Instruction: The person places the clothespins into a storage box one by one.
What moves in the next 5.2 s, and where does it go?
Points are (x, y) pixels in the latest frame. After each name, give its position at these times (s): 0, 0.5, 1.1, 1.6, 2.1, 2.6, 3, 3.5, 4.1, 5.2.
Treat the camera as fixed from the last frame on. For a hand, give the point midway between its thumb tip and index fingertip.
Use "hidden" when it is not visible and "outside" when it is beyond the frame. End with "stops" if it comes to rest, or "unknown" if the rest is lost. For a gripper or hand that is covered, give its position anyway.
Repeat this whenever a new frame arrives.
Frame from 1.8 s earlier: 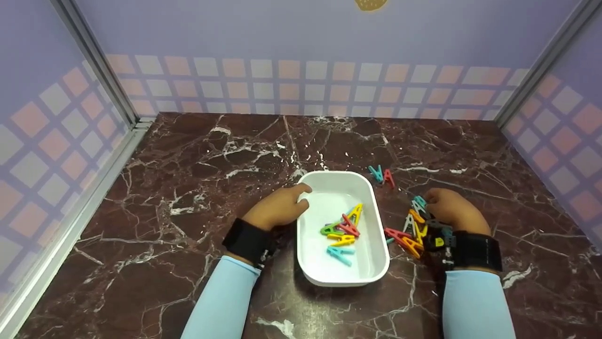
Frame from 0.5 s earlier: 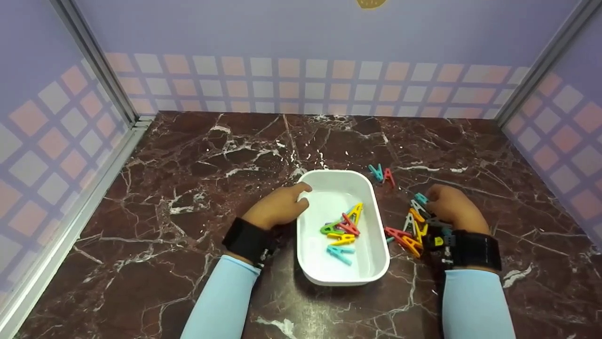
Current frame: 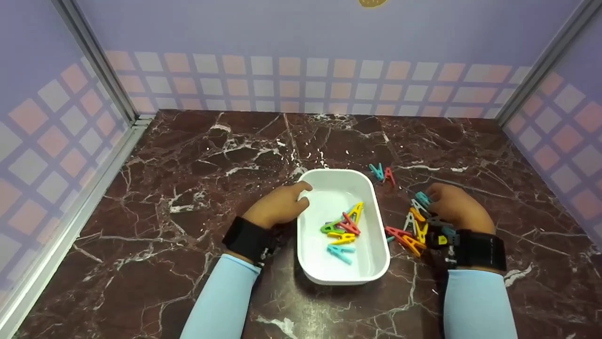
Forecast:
teal clothespin: (422, 198) (415, 187) (382, 189) (360, 193) (342, 200) (333, 208) (333, 210) (333, 210) (337, 216) (337, 216)
right hand: (422, 198) (415, 188) (381, 190) (360, 192) (339, 200) (334, 207) (332, 211) (333, 210) (333, 210) (384, 188)

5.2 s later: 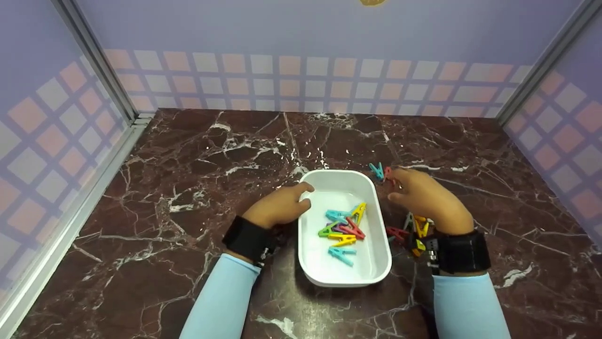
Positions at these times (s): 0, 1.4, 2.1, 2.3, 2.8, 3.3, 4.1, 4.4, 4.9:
gray clothespin: hidden (414, 203) (413, 199) (413, 196) (400, 187) (374, 189) (332, 207) (331, 216) (332, 219)
right hand: (384, 187) (412, 201) (410, 198) (411, 196) (400, 187) (371, 189) (329, 205) (332, 211) (334, 212)

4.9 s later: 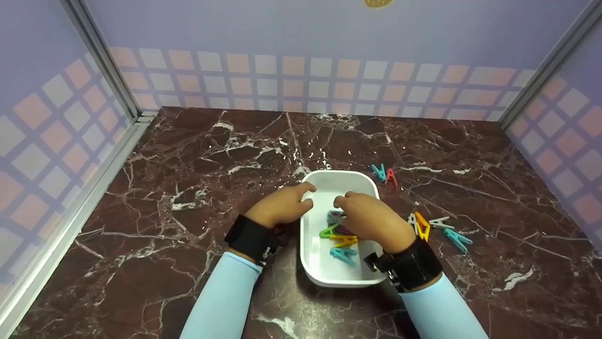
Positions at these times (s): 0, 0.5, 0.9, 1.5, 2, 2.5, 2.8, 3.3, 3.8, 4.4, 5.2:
gray clothespin: (412, 221) (412, 221) (412, 221) (412, 221) (412, 221) (409, 221) (407, 218) (405, 210) (403, 208) (394, 204) (394, 203)
right hand: (335, 212) (334, 205) (338, 201) (376, 186) (401, 205) (408, 219) (410, 217) (406, 209) (406, 211) (395, 206) (391, 206)

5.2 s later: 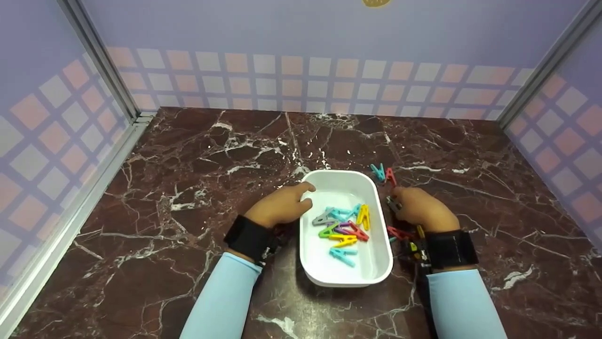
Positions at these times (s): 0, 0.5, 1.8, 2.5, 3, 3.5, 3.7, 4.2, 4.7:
gray clothespin: (393, 202) (390, 194) (348, 200) (331, 212) (334, 217) stops
right hand: (390, 205) (386, 196) (346, 200) (329, 213) (333, 215) (334, 208) (335, 206) (355, 193) (397, 190)

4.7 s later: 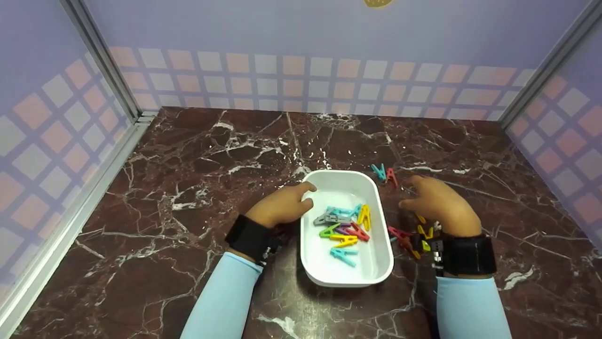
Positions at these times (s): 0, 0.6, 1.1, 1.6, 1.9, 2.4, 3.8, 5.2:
orange clothespin: (420, 218) (418, 210) (416, 209) (412, 207) (412, 206) (412, 203) (380, 196) (338, 223)
right hand: (398, 190) (415, 205) (413, 211) (410, 213) (407, 208) (407, 208) (373, 195) (337, 220)

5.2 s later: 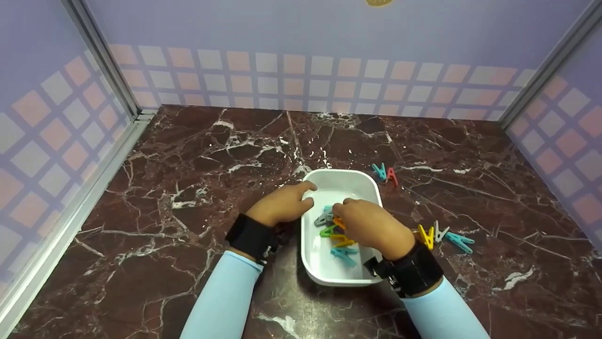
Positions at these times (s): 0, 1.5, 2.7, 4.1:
right hand: (337, 219) (386, 193) (443, 219) (422, 217)

